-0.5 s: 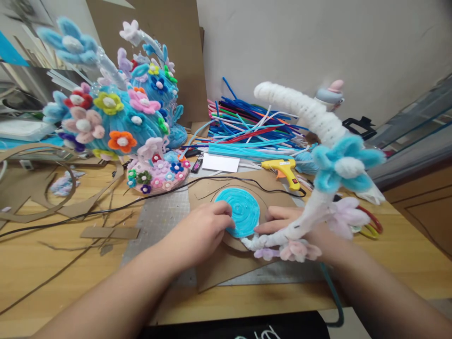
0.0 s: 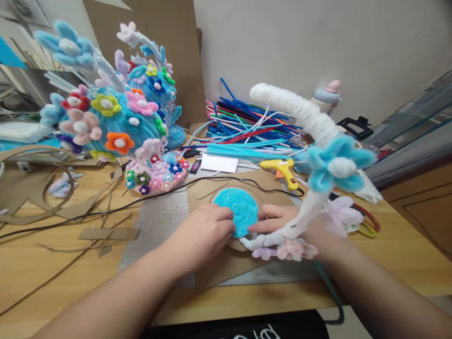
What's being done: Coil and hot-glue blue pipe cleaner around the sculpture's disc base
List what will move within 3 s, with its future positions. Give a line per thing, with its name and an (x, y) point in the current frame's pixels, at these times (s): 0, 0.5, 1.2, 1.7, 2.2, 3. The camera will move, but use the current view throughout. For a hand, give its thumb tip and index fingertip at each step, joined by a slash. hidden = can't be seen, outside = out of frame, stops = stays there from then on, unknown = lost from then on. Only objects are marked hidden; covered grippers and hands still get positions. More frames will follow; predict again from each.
light blue pipe cleaner: (322, 271) (321, 272) (322, 273) (321, 270) (322, 267) (315, 265)

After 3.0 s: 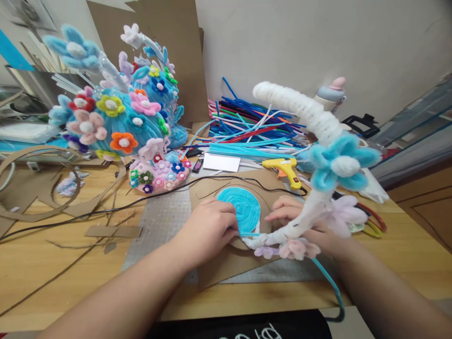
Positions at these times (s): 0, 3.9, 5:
flower sculpture with white arch and disc base: (240, 212) (239, 212) (263, 213)
light blue pipe cleaner: (318, 265) (311, 269) (302, 281)
right hand: (282, 229)/(267, 223) (272, 240)/(260, 233) (310, 247)/(284, 224)

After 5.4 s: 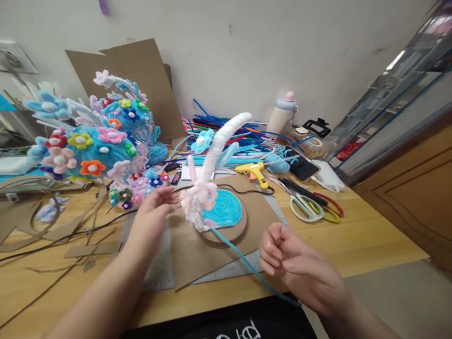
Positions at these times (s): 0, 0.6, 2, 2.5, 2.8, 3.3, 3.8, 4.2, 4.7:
light blue pipe cleaner: (251, 266) (251, 266) hidden (267, 273) (266, 273) (265, 269) (266, 266) (266, 266) (271, 266)
right hand: (283, 262)/(279, 245) (242, 295)/(241, 270) (233, 246)/(214, 231) (225, 224)/(215, 227) (223, 225)/(213, 232) (216, 224)/(212, 232) (217, 224)/(215, 232) (216, 224)/(215, 231) (219, 224)/(213, 229)

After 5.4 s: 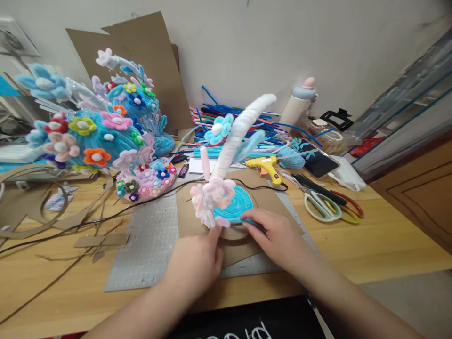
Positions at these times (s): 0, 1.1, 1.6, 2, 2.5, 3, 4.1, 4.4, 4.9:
flower sculpture with white arch and disc base: (233, 205) (233, 207) (233, 208) (232, 208) (232, 208) (233, 215) stops
light blue pipe cleaner: (253, 224) (240, 228) (240, 225) (295, 264) (308, 270) (247, 240) stops
left hand: (212, 246)/(220, 224) (211, 246)/(219, 224) (211, 247)/(220, 225) (212, 245)/(219, 225) (207, 245)/(222, 221) (198, 232)/(216, 216) (209, 231)/(210, 218) (204, 230)/(204, 217) (210, 229)/(211, 231)
right hand: (247, 223)/(240, 221) (249, 232)/(243, 236) (249, 226)/(245, 230) (249, 221)/(251, 220) (247, 224)/(246, 196) (240, 235)/(252, 209) stops

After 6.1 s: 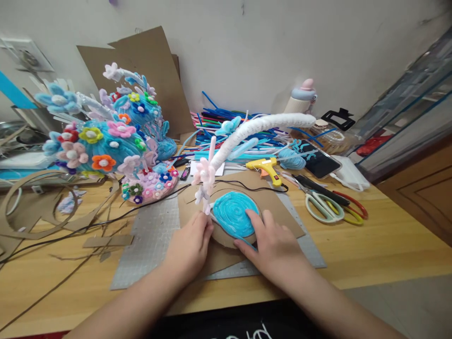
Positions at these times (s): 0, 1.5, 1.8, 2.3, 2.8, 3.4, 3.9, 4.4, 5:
light blue pipe cleaner: (247, 242) (247, 242) (263, 271) stops
left hand: (210, 225)/(212, 230) (193, 220)/(191, 230) (200, 236)/(199, 237) (206, 243)/(209, 249) (163, 260)/(164, 272) (225, 249)/(230, 245) (222, 246)/(226, 246) (199, 233)/(199, 237) (136, 211)/(136, 201)
right hand: (240, 237)/(249, 213) (239, 238)/(249, 212) (242, 235)/(252, 209) (220, 221)/(219, 226) (241, 196)/(239, 198) (237, 205)/(234, 209) (240, 204)/(237, 206) (253, 186)/(253, 191) (259, 182)/(266, 190)

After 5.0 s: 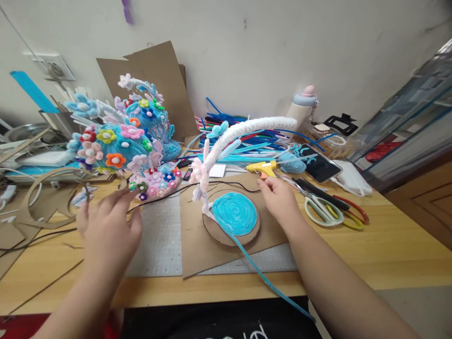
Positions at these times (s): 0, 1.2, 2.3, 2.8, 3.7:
light blue pipe cleaner: (260, 273) (235, 238) (233, 238) (235, 237) (257, 266)
left hand: (142, 205)/(142, 197) (222, 225)/(224, 229) (213, 238)/(229, 232) (214, 241)/(230, 233) (212, 245)/(231, 235)
right hand: (258, 183)/(264, 191) (242, 242)/(236, 247) (239, 244)/(232, 246) (242, 240)/(235, 241) (251, 226)/(251, 207)

